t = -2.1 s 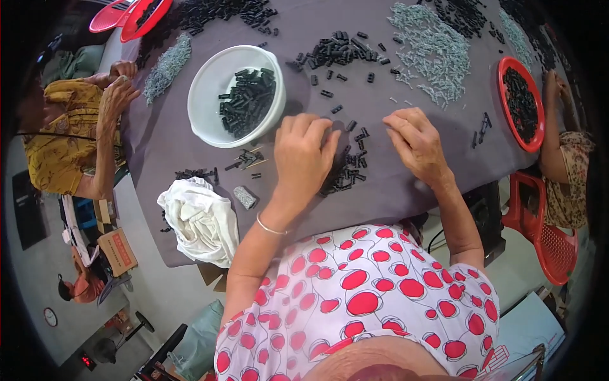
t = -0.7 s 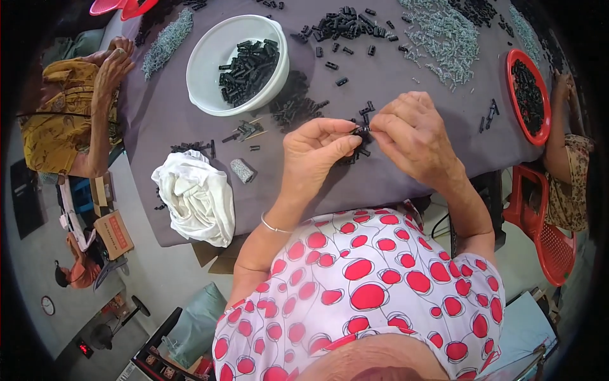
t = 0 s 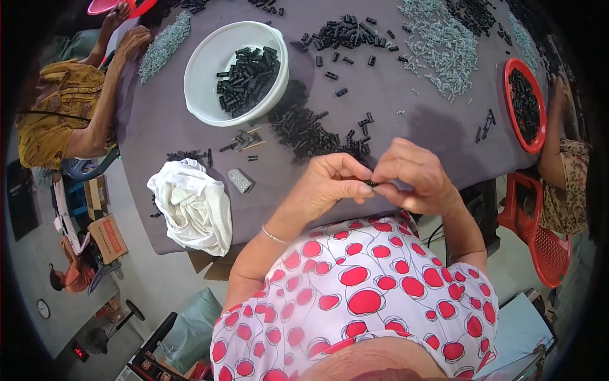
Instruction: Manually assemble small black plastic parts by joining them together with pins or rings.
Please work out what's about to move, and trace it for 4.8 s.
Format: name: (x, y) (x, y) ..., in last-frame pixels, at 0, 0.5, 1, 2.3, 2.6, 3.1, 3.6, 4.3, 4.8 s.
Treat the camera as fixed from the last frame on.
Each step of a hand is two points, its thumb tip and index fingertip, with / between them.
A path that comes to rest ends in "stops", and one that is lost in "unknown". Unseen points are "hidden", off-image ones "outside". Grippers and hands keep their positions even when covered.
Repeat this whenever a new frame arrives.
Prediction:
small black plastic tube: (368, 183) (359, 168) (357, 166) (360, 157) (360, 156) (358, 154) (359, 147) (365, 154) (362, 147)
small grey pin: (374, 185) (360, 167) (358, 166) hidden hidden hidden hidden hidden hidden
left hand: (361, 184)/(366, 173) (349, 169)/(359, 165) (346, 169)/(357, 164) (351, 164)/(354, 154) (354, 164)/(354, 155) (353, 161)/(354, 154) (347, 151)/(357, 145) (357, 156)/(365, 151) (357, 152)/(363, 151)
right hand: (383, 188)/(380, 178) (383, 140)/(381, 128) (377, 118)/(371, 113) (381, 154)/(383, 150) (380, 155)/(380, 148) (374, 156)/(374, 150) (364, 161)/(364, 138) (365, 166)/(366, 146) (361, 162)/(365, 140)

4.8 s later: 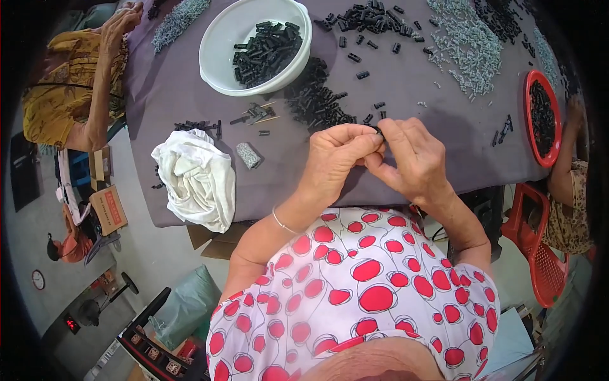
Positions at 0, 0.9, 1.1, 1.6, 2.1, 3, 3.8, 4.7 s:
small black plastic tube: (379, 132) (381, 153) (379, 161) hidden hidden hidden hidden hidden
small black plastic sleeve: (381, 134) (384, 158) hidden hidden hidden hidden hidden hidden
left hand: (373, 136)/(379, 137) (373, 153)/(376, 151) (376, 169)/(379, 168) (247, 49)/(237, 49) (271, 66)/(261, 60) (373, 98)/(367, 89) (404, 110)/(398, 106) (410, 101)/(401, 102)
right hand: (375, 148)/(383, 125) (375, 166)/(386, 149) (373, 178)/(382, 160) (374, 82)/(365, 60) (367, 88)/(358, 72) (433, 107)/(435, 102) (422, 113)/(426, 109) (421, 110)/(423, 107)

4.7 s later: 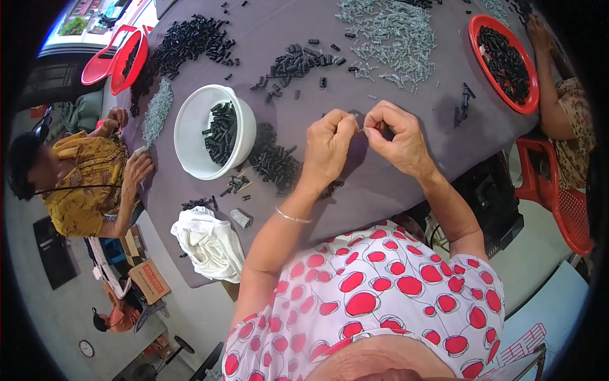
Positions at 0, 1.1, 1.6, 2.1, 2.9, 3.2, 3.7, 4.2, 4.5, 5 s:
small black plastic tube: hidden (317, 170) (323, 174) (322, 179) (336, 178) (338, 186) (325, 190) (320, 180) (321, 174) (325, 174)
small grey pin: (362, 130) (381, 108) (339, 167) (339, 176) (328, 180) (324, 185) (316, 192) (312, 184) (312, 179) hidden
left hand: (356, 125)/(350, 129) (314, 176)/(319, 161) (324, 181)/(322, 163) (312, 181)/(311, 169) (323, 180)/(325, 173) (327, 187)/(330, 179) (314, 191)/(325, 185) (309, 182)/(317, 178) (310, 180)/(317, 172) (312, 183)/(321, 173)
right hand: (369, 130)/(369, 126) (385, 107)/(387, 107) (357, 160)/(356, 154) (358, 167)/(356, 162) (349, 177)/(342, 171) (349, 191)/(339, 180) (348, 156)/(338, 147) (343, 147)/(333, 142) (338, 162)/(333, 155) (340, 172)/(338, 162)

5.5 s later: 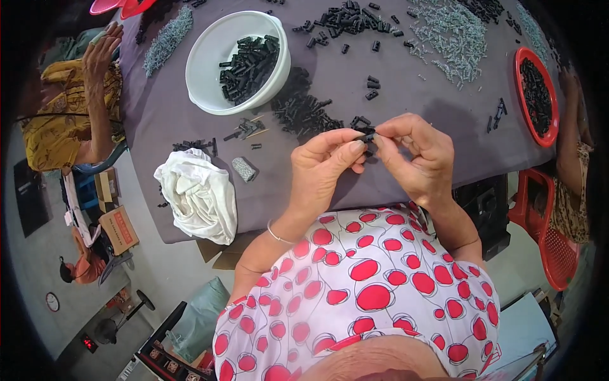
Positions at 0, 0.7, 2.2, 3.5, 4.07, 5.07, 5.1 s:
left hand: (355, 145)/(360, 133) (355, 143)/(355, 133) (355, 140)/(364, 140) (355, 151)/(365, 162) (241, 73)/(231, 67) (345, 186)/(349, 180) (345, 188)/(349, 182)
right hand: (380, 139)/(383, 133) (372, 134)/(377, 130) (362, 154)/(369, 133) (364, 158)/(369, 148) (379, 96)/(377, 89) (372, 184)/(373, 177) (375, 186)/(375, 178)

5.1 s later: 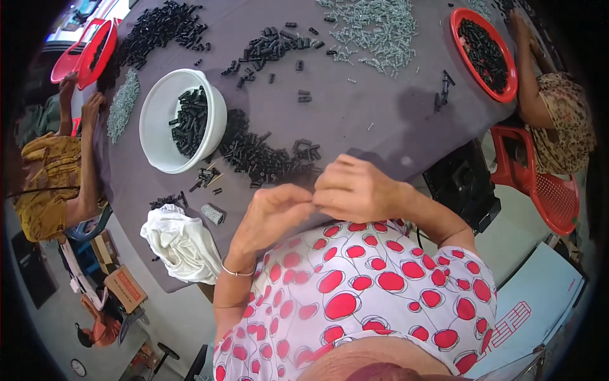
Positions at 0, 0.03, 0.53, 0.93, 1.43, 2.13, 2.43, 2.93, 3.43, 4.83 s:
small black plastic tube: (315, 202) (315, 202) (308, 176) (315, 172) (310, 171) (302, 185) (299, 173) (301, 168) (305, 168) (307, 164)
small grey pin: (371, 126) (371, 126) (367, 128) (322, 169) (310, 172) (301, 184) (297, 173) hidden hidden hidden
small black plastic sleeve: hidden hidden hidden hidden hidden hidden (318, 134) (313, 153) (307, 165) (309, 163)
left hand: (305, 207)/(308, 200) (305, 209)/(309, 202) (301, 183)/(305, 174) (311, 182)/(312, 171) (305, 180)/(309, 171) (295, 193)/(301, 182) (289, 180)/(297, 170) (292, 177)/(299, 166) (300, 177)/(303, 165) (297, 172)/(307, 165)
right hand: (330, 199)/(326, 193) (332, 200)/(328, 194) (378, 126)/(377, 122) (335, 167)/(334, 161) (323, 183)/(311, 172) (314, 137)/(312, 130) (315, 128)/(314, 125) (314, 145)/(307, 139) (315, 163)/(313, 153) (312, 177)/(308, 157)

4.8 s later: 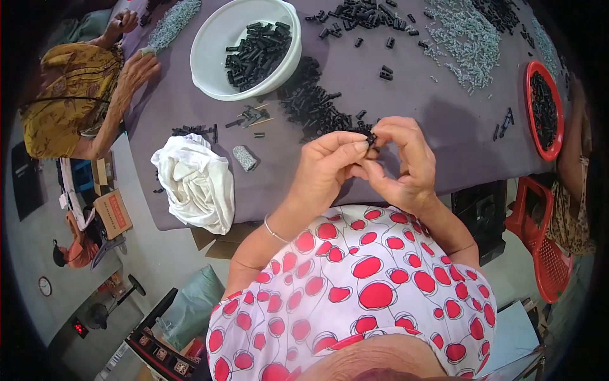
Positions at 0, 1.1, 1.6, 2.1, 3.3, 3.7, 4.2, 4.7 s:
left hand: (356, 144)/(368, 140) (364, 142)/(369, 143) (351, 132)/(369, 139) (360, 155)/(368, 157) (256, 63)/(248, 57) (332, 130)/(328, 125) (346, 98)/(346, 92) (350, 100)/(348, 94)
right hand: (369, 154)/(379, 132) (368, 154)/(377, 131) (376, 149)/(384, 138) (371, 164)/(375, 151) (391, 149)/(383, 118) (426, 134)/(424, 124) (443, 123)/(444, 113) (436, 97)/(438, 86)

